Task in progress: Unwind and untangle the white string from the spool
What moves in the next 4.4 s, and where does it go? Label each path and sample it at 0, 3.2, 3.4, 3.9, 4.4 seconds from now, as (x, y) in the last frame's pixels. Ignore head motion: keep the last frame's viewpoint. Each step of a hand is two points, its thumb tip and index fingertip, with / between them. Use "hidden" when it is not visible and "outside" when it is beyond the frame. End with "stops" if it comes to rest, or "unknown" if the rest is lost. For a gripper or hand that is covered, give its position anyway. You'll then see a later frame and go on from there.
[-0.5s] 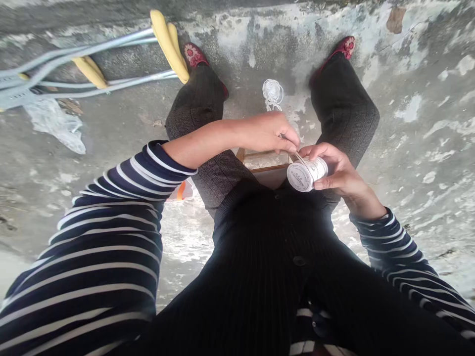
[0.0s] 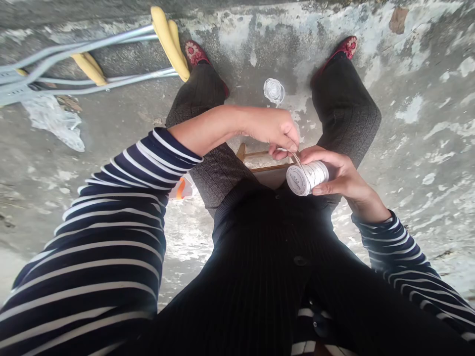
white spool with printed lid: (307, 177) (340, 195) (341, 187) (338, 183) (335, 189)
white string: (295, 158) (282, 121) (300, 78) (313, 152) (321, 155)
left hand: (295, 153)/(286, 160) (260, 87)/(264, 96) (290, 50)/(303, 38) (320, 154)/(315, 152) (328, 146)/(296, 156)
right hand: (311, 196)/(303, 165) (360, 218)/(344, 174) (358, 208)/(348, 164) (352, 202)/(346, 160) (341, 209)/(339, 165)

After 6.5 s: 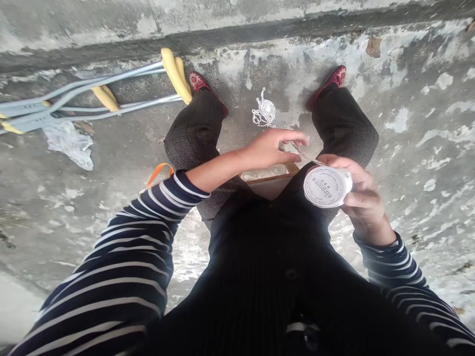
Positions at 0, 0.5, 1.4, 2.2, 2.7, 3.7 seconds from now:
white spool with printed lid: (327, 186) (326, 177) (323, 175) (319, 183) (311, 184) (309, 185)
white string: (304, 154) (297, 153) (294, 170) (302, 154) (296, 160) (296, 153)
left hand: (307, 162)/(309, 152) (290, 149)/(284, 157) (291, 182)/(285, 179) (296, 148)/(294, 158) (295, 152)/(284, 159) (299, 134)/(287, 145)
right hand: (343, 199)/(328, 167) (338, 188)/(328, 161) (336, 184)/(322, 160) (331, 192)/(320, 165) (314, 201)/(312, 164) (304, 203)/(303, 173)

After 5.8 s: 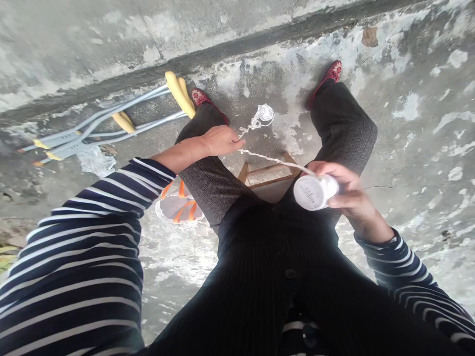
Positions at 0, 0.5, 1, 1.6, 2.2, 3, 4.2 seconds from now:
white spool with printed lid: (315, 191) (313, 197) (322, 181) (310, 188) (309, 191) (311, 193) (309, 184)
white string: (261, 155) (276, 148) (294, 139) (306, 165) (308, 170) (309, 173) (301, 166)
right hand: (328, 205)/(318, 176) (334, 212)/(318, 181) (338, 193)/(328, 164) (320, 198)/(313, 171) (318, 203)/(310, 170) (322, 203)/(308, 176) (311, 204)/(307, 174)

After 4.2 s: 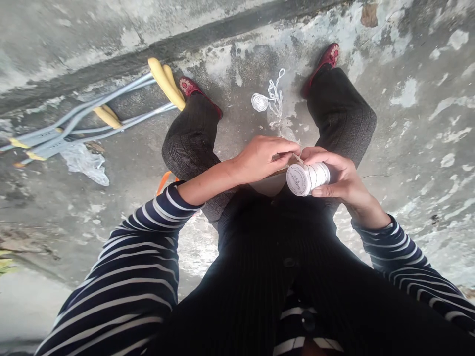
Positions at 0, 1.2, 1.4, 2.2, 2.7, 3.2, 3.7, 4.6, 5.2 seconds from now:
white spool with printed lid: (308, 177) (323, 186) (323, 190) (319, 174) (310, 174) (310, 163) (322, 141) (352, 134) (380, 136)
white string: (299, 158) (303, 162) (307, 157) (301, 148) (294, 150) (293, 143) (289, 138) (308, 146) (310, 144)
left hand: (290, 154)/(296, 158) (300, 159)/(284, 169) (301, 152)/(291, 160) (303, 146)/(294, 150) (288, 149)/(285, 153) (290, 147)/(291, 148) (292, 137)/(297, 130) (305, 155)/(309, 151) (325, 141)/(312, 143)
right hand: (310, 197)/(306, 167) (337, 209)/(328, 172) (328, 216)/(327, 180) (306, 198)/(313, 159) (300, 193)/(302, 164) (301, 186)/(307, 151) (306, 172)/(325, 125) (355, 150)/(358, 117) (390, 170)/(384, 97)

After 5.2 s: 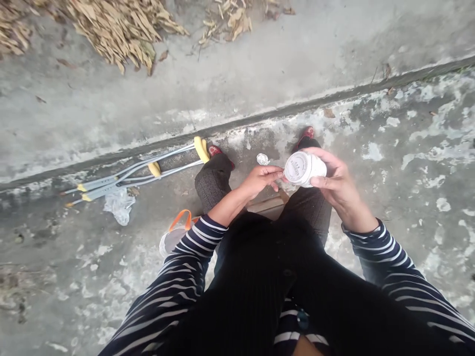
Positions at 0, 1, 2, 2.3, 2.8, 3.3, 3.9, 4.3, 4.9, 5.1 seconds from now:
white spool with printed lid: (304, 168) (309, 199) (329, 159) (347, 163) (346, 176) (290, 218) (285, 211) (301, 157) (294, 130) hidden
white string: (284, 178) (270, 192) (285, 149) (294, 147) (296, 166) (287, 162) (278, 149) (276, 143) (272, 122) (263, 36)
left hand: (290, 175)/(287, 178) (286, 181)/(283, 182) (277, 164)/(283, 156) (278, 160)/(291, 155) (288, 174)/(294, 176) (277, 152)/(289, 152) (260, 141)/(271, 146) (269, 153)/(277, 151) (274, 125)/(282, 123) (291, 19)/(294, 38)
right hand: (308, 181)/(305, 154) (299, 243)/(308, 152) (387, 155)/(316, 117) (409, 163)/(321, 130) (401, 189)/(332, 150) (302, 250)/(291, 173) (289, 245)/(285, 169) (298, 189)/(306, 125) (259, 181)/(313, 67) unknown

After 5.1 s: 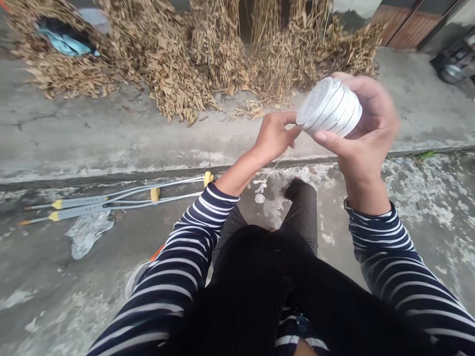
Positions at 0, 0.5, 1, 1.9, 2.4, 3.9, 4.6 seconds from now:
white spool with printed lid: (330, 110) (304, 154) (312, 154) (326, 150) (312, 154) (290, 183) (298, 188)
white string: (297, 126) (289, 169) (290, 165) (303, 156) (288, 172) (277, 190) (279, 195)
left hand: (306, 124)/(307, 128) (300, 164)/(296, 171) (292, 169)/(292, 171) (297, 165)/(302, 169) (278, 184)/(282, 190) (284, 186)/(281, 192) (268, 202)/(267, 198)
right hand: (315, 132)/(342, 85) (292, 170)/(304, 141) (299, 167)/(313, 140) (315, 161)/(328, 135) (297, 162)/(314, 142) (292, 191)/(284, 179) (298, 196)/(290, 182)

